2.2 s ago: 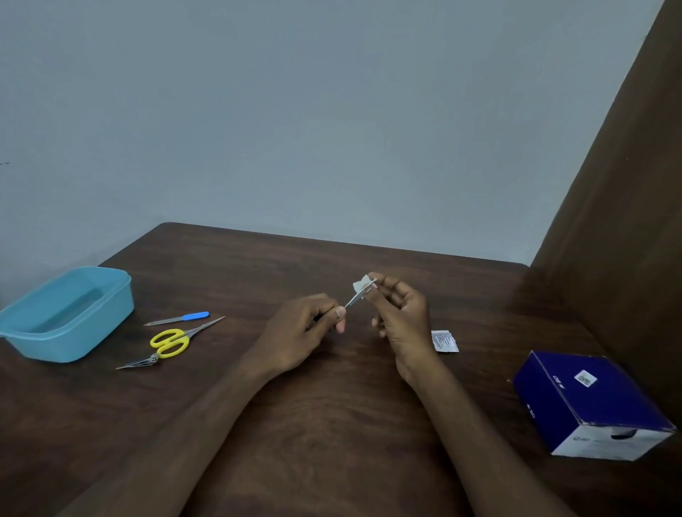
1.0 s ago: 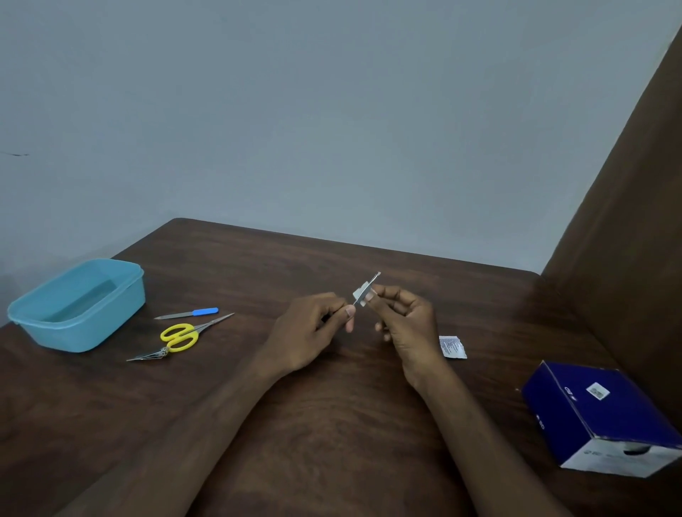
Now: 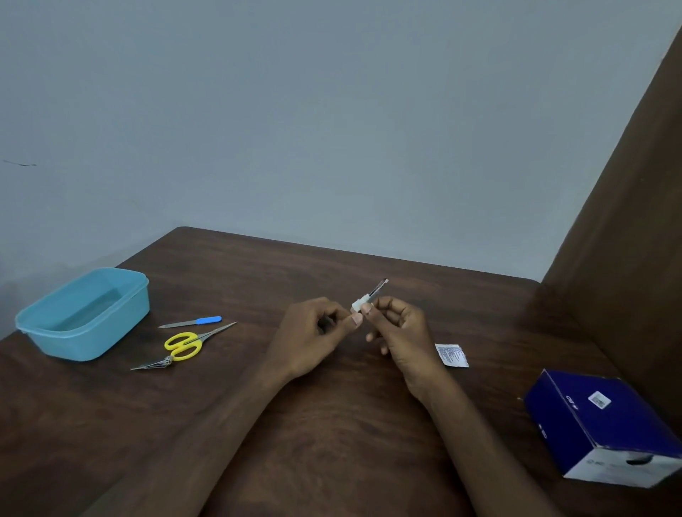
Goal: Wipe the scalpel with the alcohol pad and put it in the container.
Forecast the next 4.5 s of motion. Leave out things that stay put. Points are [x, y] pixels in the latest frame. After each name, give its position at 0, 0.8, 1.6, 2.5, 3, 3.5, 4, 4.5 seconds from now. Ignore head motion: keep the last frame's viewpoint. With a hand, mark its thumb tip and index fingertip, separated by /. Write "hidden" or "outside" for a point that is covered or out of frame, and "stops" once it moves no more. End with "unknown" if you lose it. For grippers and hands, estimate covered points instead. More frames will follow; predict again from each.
metal tweezers: [374, 294] [347, 300] [351, 312] [368, 299] [368, 298] [369, 306] [365, 299] [372, 304]
white alcohol pad: [361, 304] [348, 317] [347, 318] [367, 295] [386, 282] [379, 290] [358, 305] [408, 282]
left hand: [356, 313]/[353, 326] [343, 297]/[341, 286] [347, 307]/[343, 305] [356, 318]/[352, 327] [353, 315]/[352, 325] [355, 320]/[347, 334] [352, 314]/[345, 330] [357, 317]/[350, 332]
right hand: [365, 306]/[364, 311] [354, 315]/[355, 316] [349, 313]/[351, 314] [364, 298]/[369, 298] [389, 287]/[390, 286] [382, 292]/[381, 292] [362, 304]/[361, 307] [402, 285]/[405, 286]

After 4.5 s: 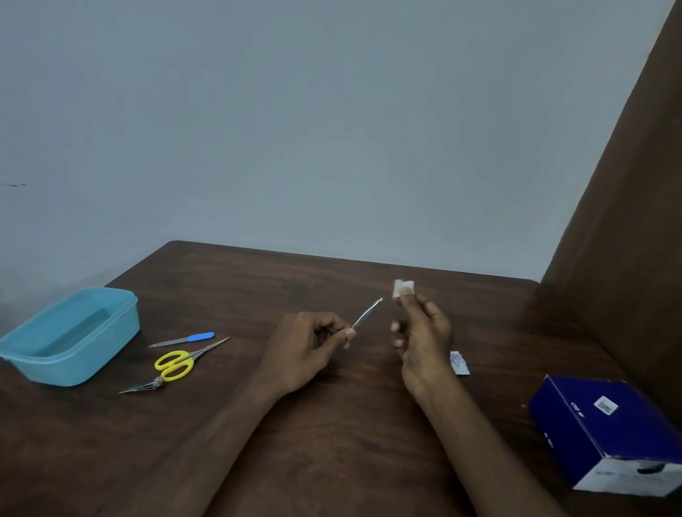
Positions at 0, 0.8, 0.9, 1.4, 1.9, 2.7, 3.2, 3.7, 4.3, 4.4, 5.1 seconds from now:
metal tweezers: [367, 313] [355, 303] [356, 307] [360, 303] [366, 314] [369, 301] [355, 294] [350, 304] [353, 311] [351, 309] [348, 309]
white alcohol pad: [403, 289] [352, 316] [354, 315] [358, 306] [376, 297] [358, 311] [357, 314] [362, 309] [355, 313] [354, 312] [357, 308]
left hand: [352, 328]/[345, 344] [342, 317]/[337, 336] [344, 320]/[336, 337] [350, 320]/[343, 335] [357, 324]/[349, 337] [352, 322]/[351, 333] [344, 305]/[338, 299] [330, 294]/[340, 297] [347, 303]/[353, 311] [345, 300]/[353, 306] [338, 297]/[344, 308]
right hand: [397, 293]/[400, 294] [361, 314]/[352, 316] [365, 311]/[356, 313] [364, 308]/[365, 307] [376, 299]/[377, 304] [360, 312]/[371, 310] [360, 311]/[355, 312] [364, 307]/[362, 307] [356, 311]/[363, 317] [358, 310]/[364, 317] [362, 307]/[370, 313]

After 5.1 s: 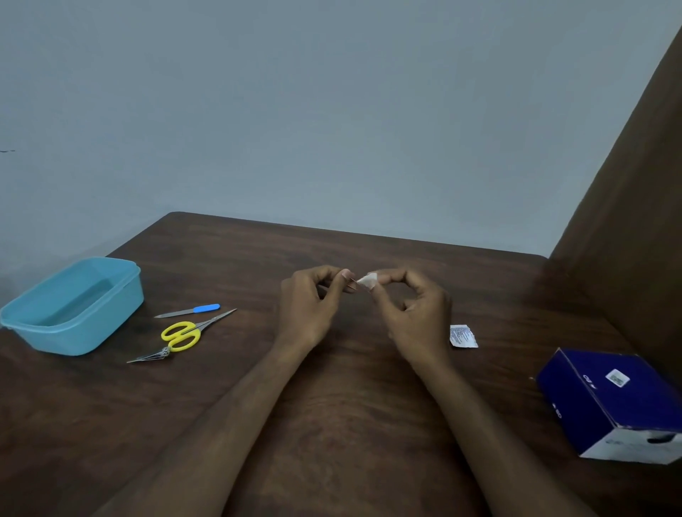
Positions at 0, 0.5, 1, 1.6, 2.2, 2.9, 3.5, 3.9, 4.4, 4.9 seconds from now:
metal tweezers: [357, 281] [356, 282] [358, 275] [364, 281] [361, 283] [363, 286] [384, 274] [382, 287] [369, 285] [370, 278]
white alcohol pad: [368, 280] [374, 292] [377, 286] [377, 283] [372, 290] [372, 292] [380, 273] [383, 271] [369, 272] [402, 263]
left hand: [347, 269]/[353, 281] [338, 263]/[347, 269] [338, 268]/[340, 260] [349, 275]/[353, 270] [346, 273]/[350, 274] [352, 274]/[352, 275] [350, 304]/[373, 299] [377, 309]/[379, 313] [377, 304]/[380, 308] [376, 300]/[369, 308]
right hand: [372, 280]/[380, 286] [375, 288]/[379, 291] [377, 284]/[381, 283] [374, 283]/[380, 286] [370, 290]/[374, 289] [372, 289]/[371, 288] [379, 274]/[384, 277] [383, 273]/[381, 269] [368, 272]/[373, 278] [399, 264]/[404, 263]

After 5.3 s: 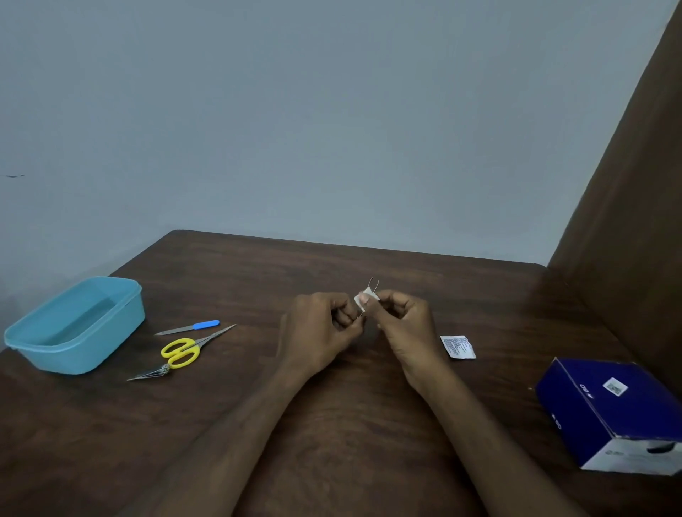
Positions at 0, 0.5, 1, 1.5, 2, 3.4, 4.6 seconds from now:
metal tweezers: [369, 294] [362, 303] [371, 312] [356, 300] [359, 296] [362, 297] [383, 293]
white alcohol pad: [365, 298] [373, 292] [371, 295] [359, 306] [368, 300] [368, 303] [384, 280]
left hand: [362, 318]/[349, 326] [358, 322]/[348, 327] [347, 275]/[354, 291] [351, 286]/[351, 293] [348, 282]/[349, 288] [350, 290]/[355, 280] [379, 324]/[384, 316]
right hand: [362, 296]/[362, 303] [370, 296]/[382, 281] [371, 294]/[366, 300] [358, 304]/[354, 306] [369, 296]/[371, 295] [364, 302]/[365, 301] [384, 282]/[379, 279]

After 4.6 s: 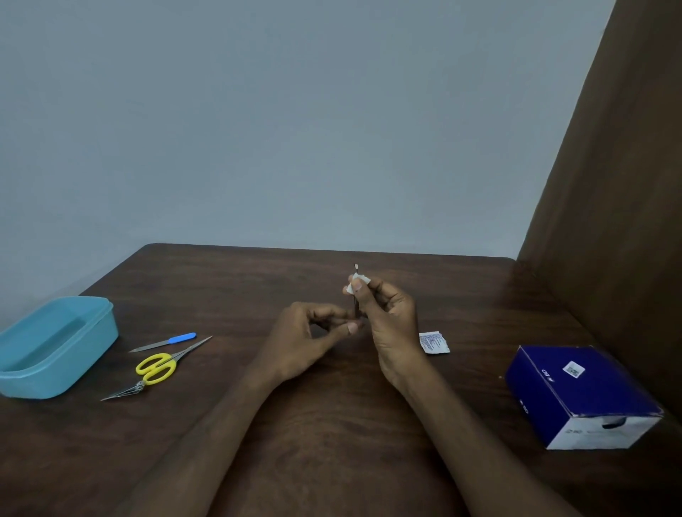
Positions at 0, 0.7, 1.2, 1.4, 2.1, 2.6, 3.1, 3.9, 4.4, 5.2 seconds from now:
metal tweezers: [356, 295] [346, 286] [352, 283] [354, 298] [341, 290] [334, 290] [336, 311] [320, 307] [323, 303] [320, 297]
white alcohol pad: [357, 282] [379, 273] [346, 293] [372, 277] [345, 306] [348, 300] [349, 302] [328, 308] [335, 307] [334, 310]
left hand: [354, 326]/[359, 317] [335, 304]/[342, 318] [332, 301]/[332, 324] [338, 307]/[336, 333] [338, 313]/[323, 326] [323, 288]/[324, 279] [323, 298]/[321, 303] [309, 299]/[312, 307] [310, 294]/[311, 301] [307, 284]/[309, 285]
right hand: [357, 285]/[352, 282] [375, 274]/[376, 276] [344, 293]/[342, 297] [366, 280]/[367, 281] [345, 300]/[332, 300] [346, 296]/[333, 307] [346, 301]/[343, 295] [345, 318]/[327, 299] [339, 311]/[334, 306] [333, 317]/[331, 310]

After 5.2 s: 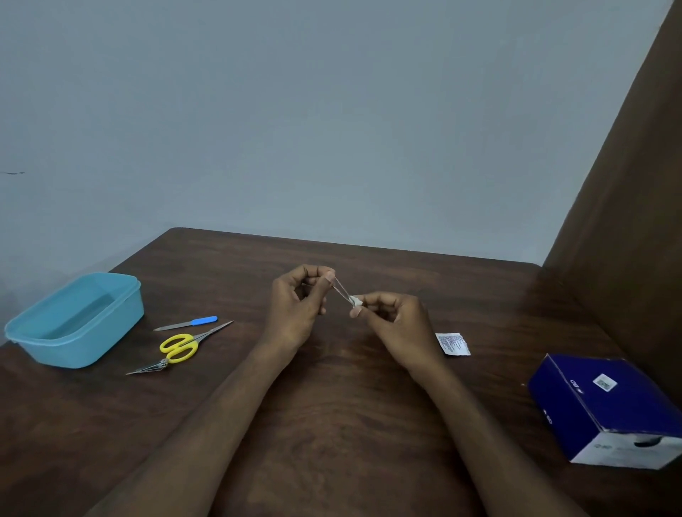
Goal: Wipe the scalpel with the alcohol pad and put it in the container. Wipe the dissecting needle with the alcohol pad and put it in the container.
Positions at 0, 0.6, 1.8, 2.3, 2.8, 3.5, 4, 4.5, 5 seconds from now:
metal tweezers: [342, 290] [341, 294] [368, 296] [335, 286] [221, 332] hidden hidden hidden hidden
white alcohol pad: [355, 304] [350, 307] [382, 276] [363, 300] [324, 330] [202, 347] [197, 345] [208, 341] [216, 333]
blue-handled metal blade: [188, 323] [188, 323] [188, 323] [188, 323] [188, 323] [188, 323] [188, 323] [188, 323] [195, 283]
left hand: [329, 275]/[331, 277] [333, 275]/[334, 276] [359, 312]/[348, 314] [332, 309]/[326, 322] [218, 362]/[212, 359] [38, 316]/outside [78, 321]/[46, 304] [173, 315]/[190, 310] [185, 289]/[191, 286]
right hand: [354, 310]/[352, 303] [352, 311]/[349, 314] [377, 285]/[377, 284] [362, 304]/[356, 305] [321, 331]/[322, 331] [202, 344]/[201, 350] [195, 344]/[196, 349] [212, 337]/[210, 345] [217, 332]/[215, 341]

